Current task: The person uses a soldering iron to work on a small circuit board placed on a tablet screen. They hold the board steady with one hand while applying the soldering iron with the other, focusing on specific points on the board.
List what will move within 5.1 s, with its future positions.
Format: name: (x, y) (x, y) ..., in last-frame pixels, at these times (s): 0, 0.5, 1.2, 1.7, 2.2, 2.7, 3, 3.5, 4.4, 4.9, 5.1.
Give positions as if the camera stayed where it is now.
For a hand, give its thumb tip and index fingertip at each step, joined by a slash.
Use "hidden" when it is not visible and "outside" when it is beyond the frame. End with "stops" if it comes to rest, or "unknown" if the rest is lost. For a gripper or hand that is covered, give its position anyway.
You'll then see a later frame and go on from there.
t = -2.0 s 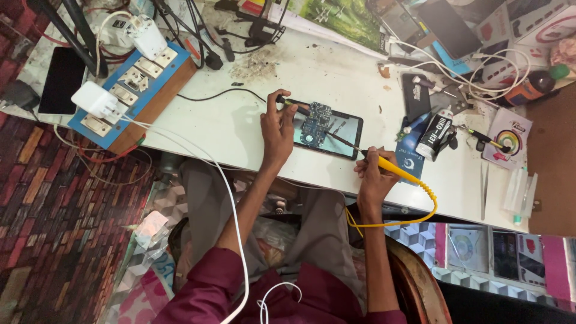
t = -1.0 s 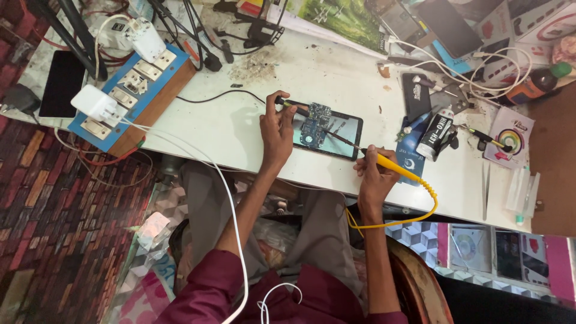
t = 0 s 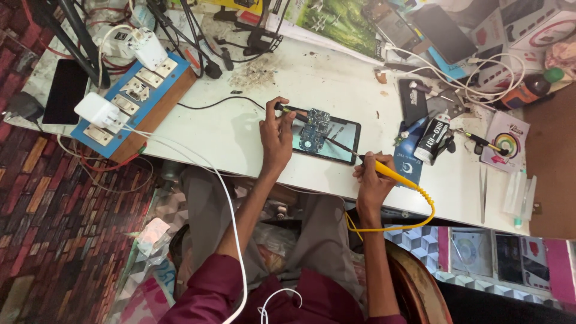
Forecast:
yellow soldering iron: (379, 167) (378, 165) (385, 161) (382, 154) (384, 158) (385, 159) (383, 159) (382, 164) (376, 162) stops
right hand: (370, 153)/(370, 160) (369, 153)/(368, 158) (378, 149)/(374, 150) (372, 142)/(372, 143) (375, 146)/(374, 148) (375, 148)/(375, 150) (374, 148)/(375, 150) (372, 152)/(373, 155) (365, 152)/(366, 154) stops

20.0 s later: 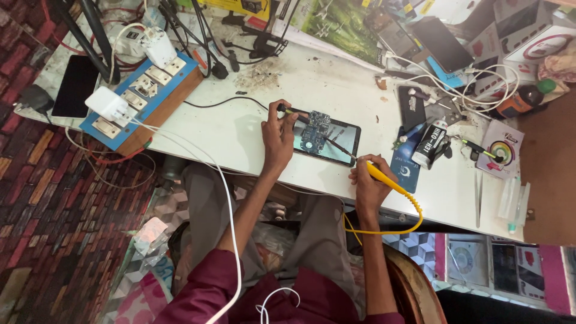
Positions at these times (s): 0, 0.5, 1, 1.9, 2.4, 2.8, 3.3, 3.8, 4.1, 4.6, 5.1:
yellow soldering iron: (373, 170) (369, 169) (369, 170) (369, 170) (367, 170) (375, 169) (376, 157) (383, 160) (382, 159) (389, 158) (384, 158)
right hand: (361, 158)/(361, 158) (358, 158)/(358, 157) (358, 157)/(358, 158) (357, 160)/(358, 159) (355, 160)/(355, 159) (363, 155)/(366, 154) (365, 152)/(374, 147) (394, 154)/(382, 155) (375, 149)/(376, 146) (385, 149)/(382, 147) (375, 148)/(373, 152)

